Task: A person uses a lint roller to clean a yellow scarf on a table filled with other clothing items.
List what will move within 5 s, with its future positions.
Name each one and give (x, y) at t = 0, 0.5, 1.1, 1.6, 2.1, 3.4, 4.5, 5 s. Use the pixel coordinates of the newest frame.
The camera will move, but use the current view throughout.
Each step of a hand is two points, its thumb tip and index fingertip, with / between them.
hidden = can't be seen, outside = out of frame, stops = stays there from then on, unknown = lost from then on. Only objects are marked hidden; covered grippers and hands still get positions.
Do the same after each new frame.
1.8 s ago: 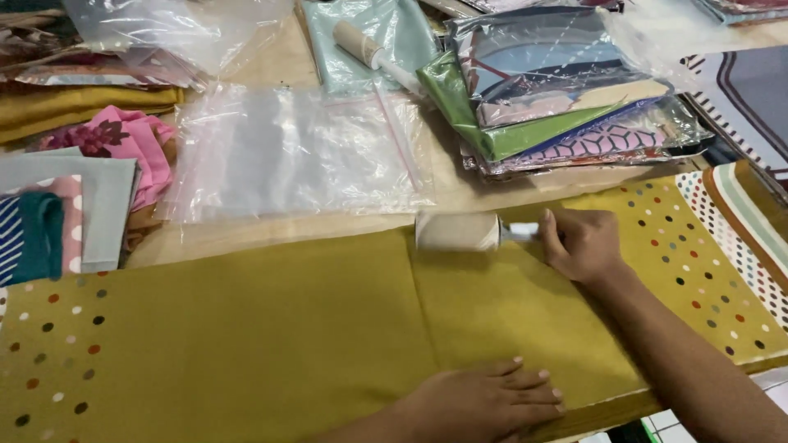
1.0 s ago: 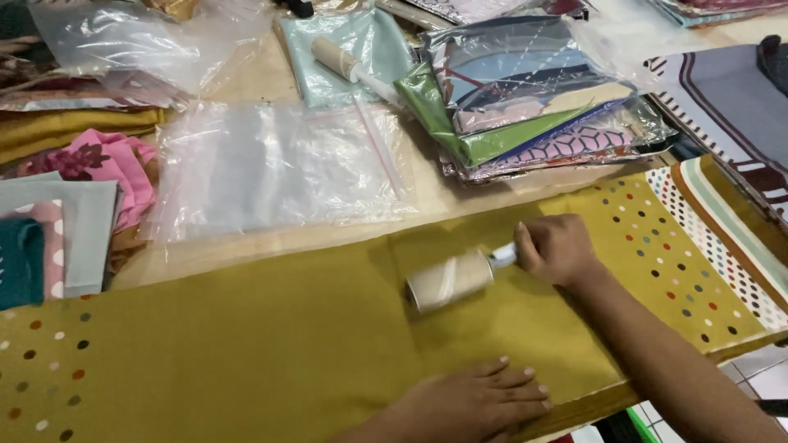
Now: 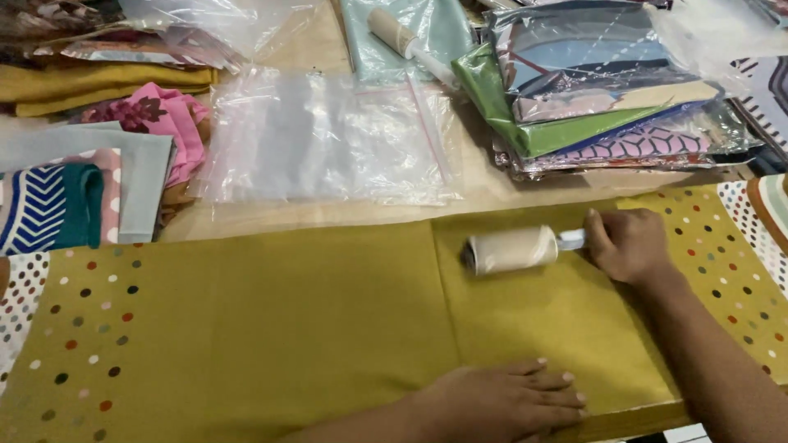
lint roller with beige roll and pale blue handle: (529, 247) (524, 266) (527, 265) (509, 257) (515, 255) (507, 240) (510, 257) (516, 273)
left hand: (550, 436)/(582, 416) (539, 421)/(580, 416) (538, 418)/(581, 413) (535, 416)/(574, 411) (533, 417)/(574, 409) (538, 423)/(580, 411) (530, 414)/(570, 408) (533, 418)/(575, 409)
right hand: (590, 216)/(588, 240) (586, 225)/(589, 253) (591, 226)/(582, 249) (577, 222)/(584, 250) (583, 221)/(585, 248) (577, 217)/(579, 243) (574, 222)/(582, 253) (570, 243)/(567, 252)

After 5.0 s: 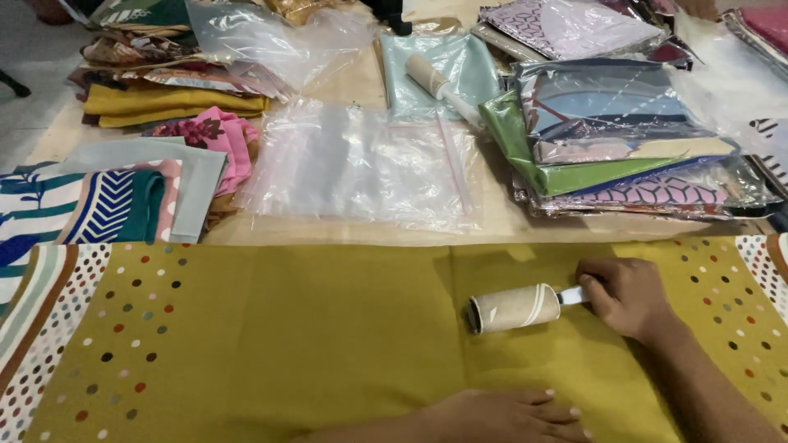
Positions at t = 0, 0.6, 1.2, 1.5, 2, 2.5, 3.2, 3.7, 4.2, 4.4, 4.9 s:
lint roller with beige roll and pale blue handle: (531, 305) (532, 307) (529, 300) (530, 296) (525, 292) (530, 304) (532, 313) (519, 268) (544, 337) (535, 307) (515, 277)
left hand: outside outside outside outside outside outside outside/(574, 439) (541, 442)/(572, 437) (543, 441)/(576, 438) stops
right hand: (585, 280)/(581, 290) (587, 283)/(585, 299) (590, 280)/(594, 295) (594, 278)/(598, 294) (587, 273)/(592, 290) (593, 279)/(593, 295) (590, 273)/(592, 292) (591, 264)/(595, 284) (596, 279)/(596, 301) (597, 273)/(601, 296) (582, 268)/(584, 290)

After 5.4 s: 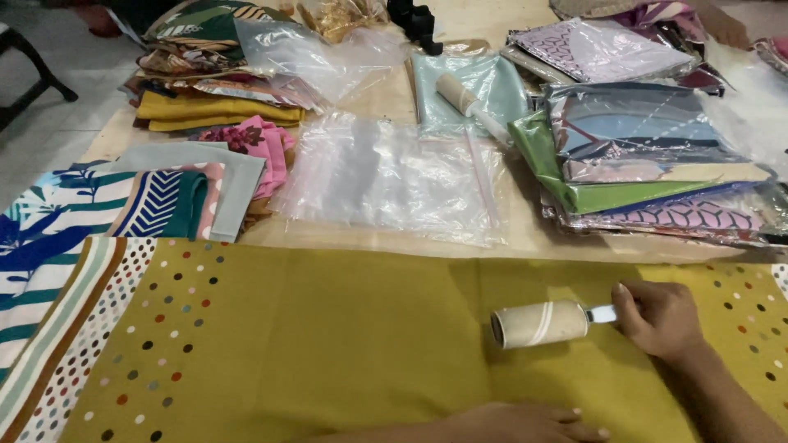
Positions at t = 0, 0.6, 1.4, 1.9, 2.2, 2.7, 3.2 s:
lint roller with beige roll and pale blue handle: (557, 321) (563, 338) (549, 275) (568, 335) (559, 334) (548, 283) (561, 319)

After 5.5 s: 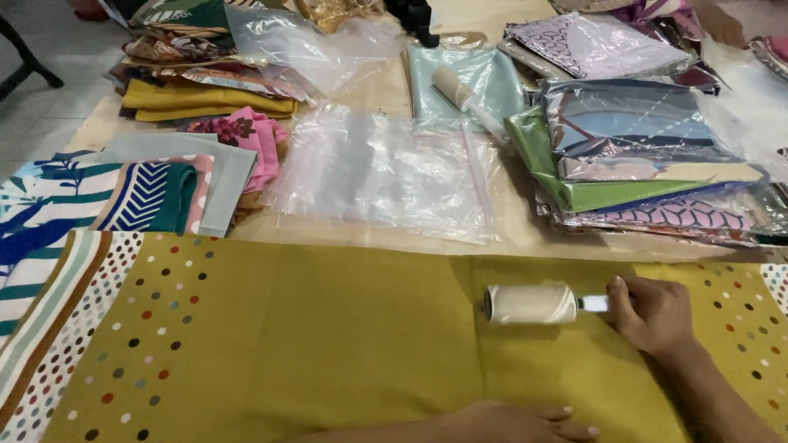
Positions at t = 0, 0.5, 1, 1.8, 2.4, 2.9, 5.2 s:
lint roller with beige roll and pale blue handle: (547, 304) (544, 292) (546, 294) (546, 293) (543, 285) (550, 328) (539, 284)

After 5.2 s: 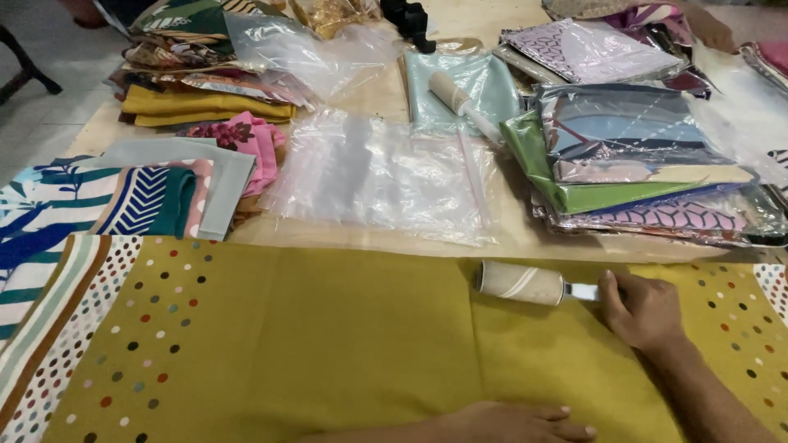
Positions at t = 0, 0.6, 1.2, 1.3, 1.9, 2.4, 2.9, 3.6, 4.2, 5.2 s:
lint roller with beige roll and pale blue handle: (536, 285) (534, 287) (536, 301) (535, 275) (533, 283) (545, 316) (550, 270) (550, 275) (549, 304) (549, 299)
right hand: (605, 280)/(610, 305) (607, 282)/(608, 303) (605, 282)/(612, 309) (604, 275)/(611, 299) (602, 277)/(610, 299) (611, 280)/(617, 306) (622, 274)/(619, 294) (631, 279)/(625, 293) (619, 289)/(616, 298) (623, 292)/(617, 299)

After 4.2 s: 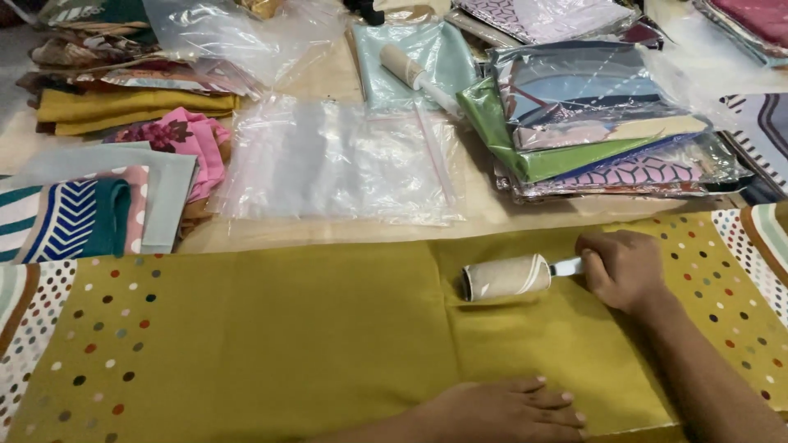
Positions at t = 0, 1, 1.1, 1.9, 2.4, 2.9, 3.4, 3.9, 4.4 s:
lint roller with beige roll and pale blue handle: (522, 276) (521, 270) (531, 307) (516, 274) (515, 270) (524, 312) (508, 261) (517, 289) (525, 294)
left hand: (539, 442)/(578, 433) (537, 440)/(578, 433) (539, 441)/(579, 434) (533, 442)/(573, 428) (529, 441)/(568, 426) (524, 440)/(565, 429) (525, 434)/(558, 420) (524, 430)/(555, 420) (524, 418)/(557, 411)

